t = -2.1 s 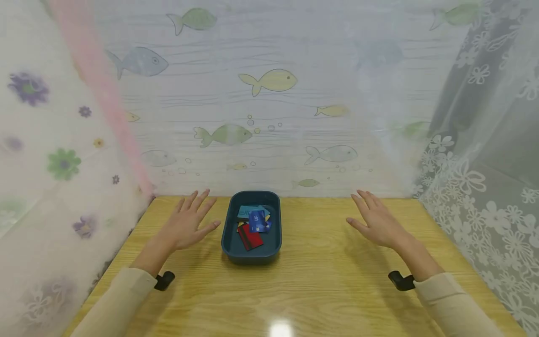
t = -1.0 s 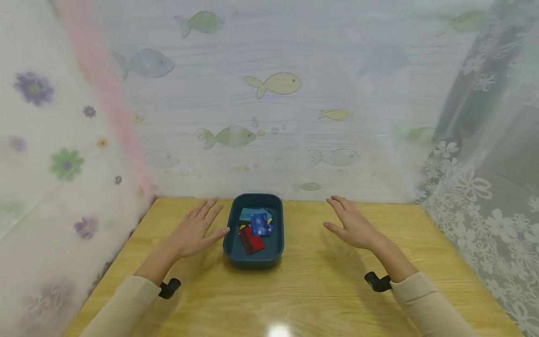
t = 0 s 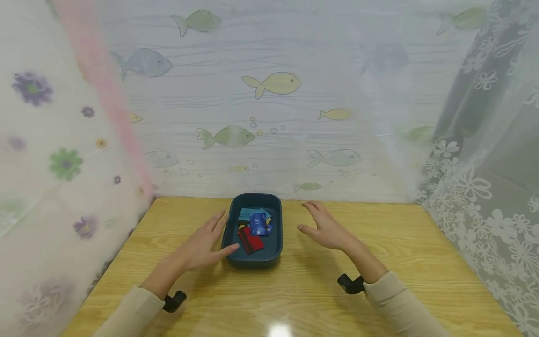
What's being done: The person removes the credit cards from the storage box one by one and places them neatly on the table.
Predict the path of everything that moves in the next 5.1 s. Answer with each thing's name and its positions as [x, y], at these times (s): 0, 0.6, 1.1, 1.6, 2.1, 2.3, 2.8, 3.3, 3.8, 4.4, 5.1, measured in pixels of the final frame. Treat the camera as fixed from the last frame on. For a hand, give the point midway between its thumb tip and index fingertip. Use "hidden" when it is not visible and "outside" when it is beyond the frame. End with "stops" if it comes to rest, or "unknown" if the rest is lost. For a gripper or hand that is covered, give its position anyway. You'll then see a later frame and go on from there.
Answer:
dark blue credit card: [259, 225] [259, 225] [259, 225] [259, 225] [259, 225] [254, 222] [254, 219] [252, 221] [251, 221] stops
right hand: [298, 214] [279, 215] [267, 219] [259, 221] [252, 218] stops

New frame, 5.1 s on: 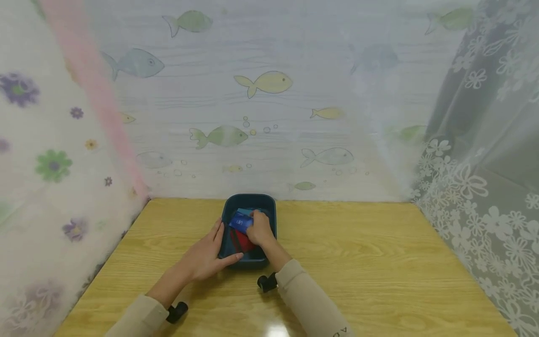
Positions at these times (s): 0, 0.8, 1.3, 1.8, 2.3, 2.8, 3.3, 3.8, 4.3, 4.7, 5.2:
dark blue credit card: [241, 223] [241, 217] [243, 213] [251, 212] [261, 210] [269, 209] [281, 206] [289, 206] [294, 207] [296, 212] [292, 215]
right hand: [248, 221] [249, 211] [252, 208] [261, 207] [270, 206] [279, 204] [289, 202] [298, 201] [302, 203] [303, 207] [301, 211]

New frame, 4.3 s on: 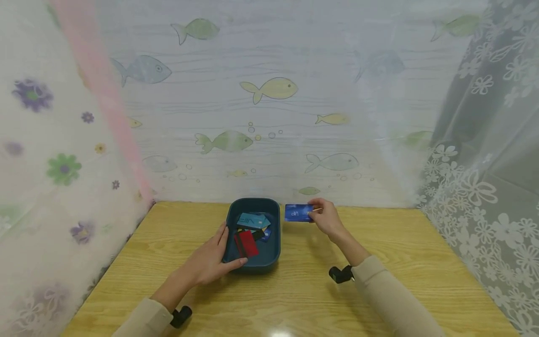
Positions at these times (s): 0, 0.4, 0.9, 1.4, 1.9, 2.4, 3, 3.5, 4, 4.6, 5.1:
right hand: [306, 208] [307, 211] [305, 216] [302, 217] [301, 218] [302, 219] [300, 213] [288, 216] [273, 222] [257, 229] [243, 237]

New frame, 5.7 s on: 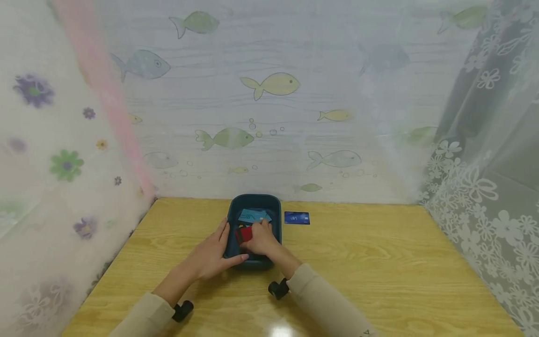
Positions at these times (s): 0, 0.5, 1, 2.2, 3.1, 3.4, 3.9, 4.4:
red credit card with dark stripe: [244, 235] [244, 234] [243, 233] [247, 226] [249, 223] [253, 222] [258, 220] [262, 220]
right hand: [242, 240] [243, 240] [244, 236] [249, 223] [252, 219] [255, 217] [261, 216] [264, 215]

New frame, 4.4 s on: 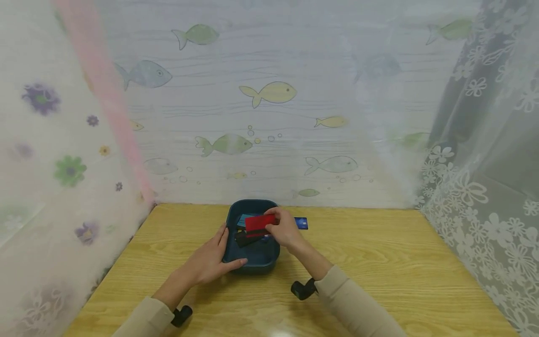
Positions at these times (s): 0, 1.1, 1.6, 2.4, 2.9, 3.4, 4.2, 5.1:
red credit card with dark stripe: [260, 225] [276, 223] [287, 221] [308, 220] [313, 220] [318, 220] stops
right hand: [263, 220] [279, 218] [290, 216] [310, 216] [316, 216] [321, 215] [325, 219] [323, 220]

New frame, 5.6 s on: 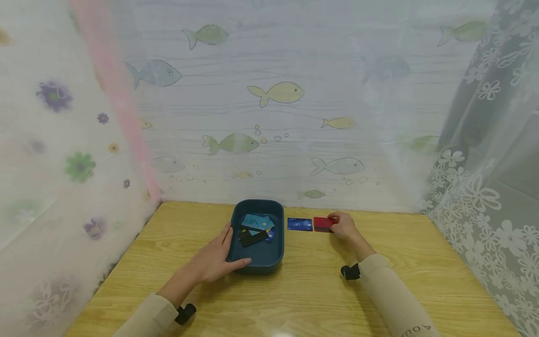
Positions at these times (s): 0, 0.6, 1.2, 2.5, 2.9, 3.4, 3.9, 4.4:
right hand: [328, 223] [329, 223] [328, 223] [293, 217] [284, 220] [272, 221] [262, 222] [254, 223]

